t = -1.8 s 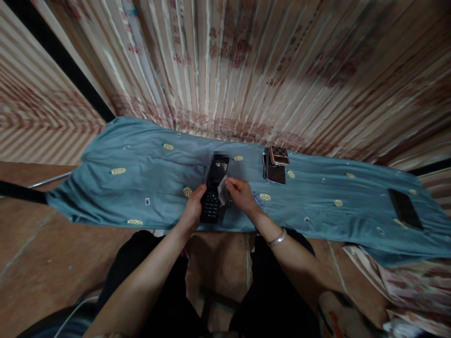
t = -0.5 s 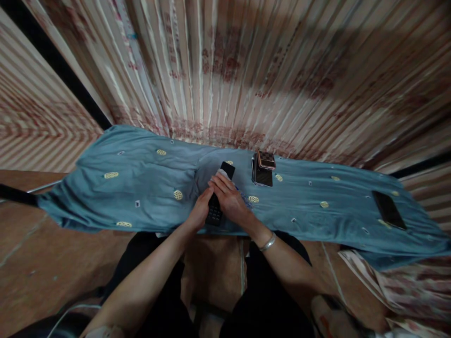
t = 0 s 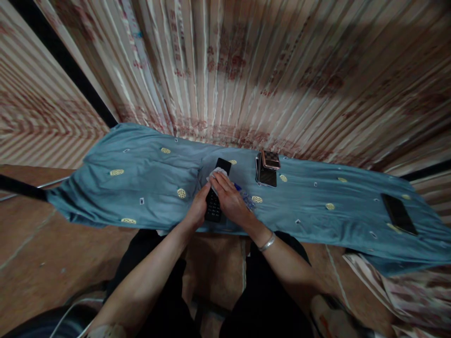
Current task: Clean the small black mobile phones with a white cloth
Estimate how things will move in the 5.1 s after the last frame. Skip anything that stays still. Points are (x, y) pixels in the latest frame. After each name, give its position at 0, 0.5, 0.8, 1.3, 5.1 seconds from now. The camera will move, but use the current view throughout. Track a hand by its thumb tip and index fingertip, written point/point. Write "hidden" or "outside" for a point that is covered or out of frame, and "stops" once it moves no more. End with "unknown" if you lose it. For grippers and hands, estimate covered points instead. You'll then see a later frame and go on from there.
small white cloth: (216, 175) (218, 177) (213, 178) (215, 178) (212, 185)
right hand: (219, 190)/(208, 177) (220, 191)/(210, 179) (217, 195)/(207, 183) (217, 196)/(209, 184) (214, 199)/(205, 188)

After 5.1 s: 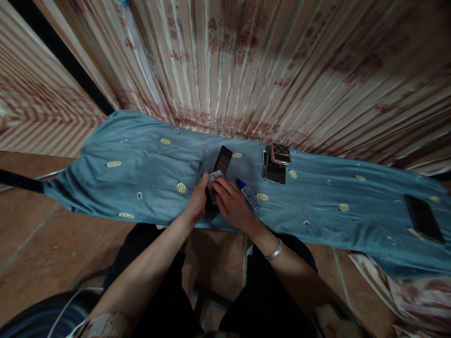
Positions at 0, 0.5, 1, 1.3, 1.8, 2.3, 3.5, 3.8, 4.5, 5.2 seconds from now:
black flip phone: (217, 177) (213, 178) (215, 177) (210, 174) (219, 178) (210, 175) (206, 173) (204, 169) (215, 176) (217, 180)
small white cloth: (214, 180) (208, 188) (211, 182) (206, 188) (216, 179) (208, 190) (210, 191) (212, 194) (222, 185) (223, 183)
left hand: (209, 171)/(218, 178) (201, 168)/(211, 177) (205, 168)/(213, 175) (200, 164)/(210, 175) (211, 173)/(220, 179) (200, 168)/(213, 174) (195, 165)/(211, 170) (192, 164)/(208, 166) (209, 173)/(221, 173) (212, 176)/(217, 177)
right hand: (215, 196)/(206, 184) (209, 203)/(199, 197) (211, 200)/(202, 189) (207, 207)/(198, 200) (218, 195)/(208, 184) (210, 208)/(200, 202) (212, 199)/(205, 195) (218, 197)/(211, 188) (226, 190)/(218, 180) (227, 189)/(221, 178)

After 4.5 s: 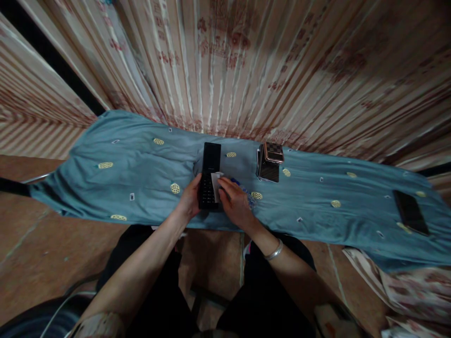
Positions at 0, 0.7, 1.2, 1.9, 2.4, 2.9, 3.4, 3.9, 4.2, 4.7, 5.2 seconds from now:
black flip phone: (209, 176) (211, 179) (216, 185) (219, 190) (219, 191) (214, 186) (213, 183) (210, 181) (215, 184) stops
small white cloth: (216, 185) (217, 183) (226, 174) (233, 164) (227, 164) (215, 171) (217, 173) (216, 174) (215, 172) (212, 174) (216, 172)
left hand: (203, 173)/(216, 173) (206, 176)/(212, 177) (213, 182)/(220, 181) (217, 186)/(219, 183) (218, 184)/(221, 185) (210, 178)/(212, 182) (208, 177)/(212, 181) (204, 174)/(209, 179) (209, 177)/(214, 180) (210, 177)/(216, 182) (212, 178)/(218, 184)
right hand: (220, 190)/(213, 179) (221, 188)/(215, 178) (229, 180)/(225, 168) (236, 172)/(232, 160) (230, 176)/(223, 161) (218, 191)/(207, 179) (220, 191)/(208, 179) (220, 190)/(208, 177) (217, 190)/(208, 177) (216, 190)/(205, 178) (218, 186)/(209, 175)

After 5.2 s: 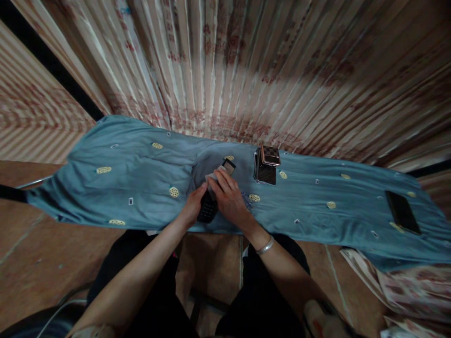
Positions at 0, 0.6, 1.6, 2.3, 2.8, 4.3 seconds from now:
black flip phone: (216, 190) (214, 190) (215, 195) (212, 183) (210, 179) (214, 179)
small white cloth: (214, 176) (211, 177) (234, 177) (222, 181) (215, 184) (210, 185)
left hand: (210, 182)/(216, 187) (207, 179)/(214, 181) (212, 184)/(219, 191) (210, 178)/(215, 180) (204, 174)/(209, 177) (206, 178)/(211, 178)
right hand: (217, 189)/(208, 178) (212, 194)/(203, 181) (238, 170)/(232, 164) (223, 178)/(223, 187) (219, 179)/(214, 176) (214, 186)/(205, 183)

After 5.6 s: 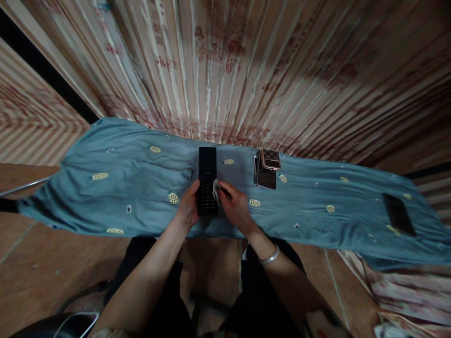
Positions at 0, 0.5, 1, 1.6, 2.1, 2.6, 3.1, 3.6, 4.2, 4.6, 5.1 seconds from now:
black flip phone: (207, 181) (195, 178) (197, 179) (203, 181) (210, 185) (200, 180) (199, 180) stops
small white cloth: (216, 191) (205, 205) (206, 201) (218, 195) (223, 192) (212, 206) (209, 208) (208, 203) (200, 208) (205, 206) (209, 204)
left hand: (202, 181)/(207, 180) (188, 179)/(202, 175) (191, 181)/(201, 177) (196, 182)/(205, 177) (207, 184)/(212, 182) (195, 180)/(204, 176) (193, 181)/(206, 176) (187, 181)/(200, 175) unknown
right hand: (219, 191)/(213, 183) (210, 203)/(202, 196) (209, 198)/(203, 191) (213, 188)/(207, 193) (218, 188)/(219, 194) (208, 197)/(212, 204) (208, 200)/(210, 206) (212, 204)/(201, 194) (201, 213)/(191, 202) (206, 211)/(196, 200) (213, 207)/(201, 195)

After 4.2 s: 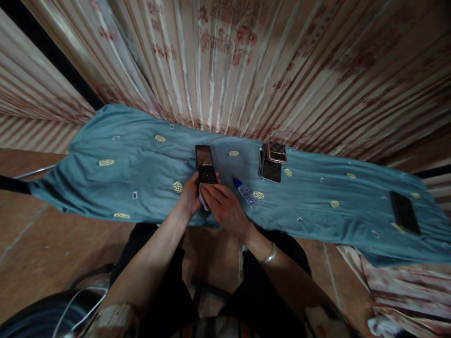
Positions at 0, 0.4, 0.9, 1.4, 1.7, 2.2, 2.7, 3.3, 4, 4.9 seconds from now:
black flip phone: (201, 170) (203, 171) (201, 169) (206, 171) (209, 172) (208, 172) (216, 177) stops
small white cloth: (204, 197) (209, 195) (214, 194) (211, 195) (213, 194) (216, 192) (217, 190) (217, 189) (219, 188) (225, 183)
right hand: (206, 202)/(195, 191) (210, 200)/(201, 189) (217, 196)/(205, 185) (215, 196)/(204, 187) (218, 196)/(207, 185) (220, 193)/(211, 185) (221, 189)/(211, 181) (220, 189)/(211, 181) (222, 186)/(213, 181) (229, 183)/(220, 179)

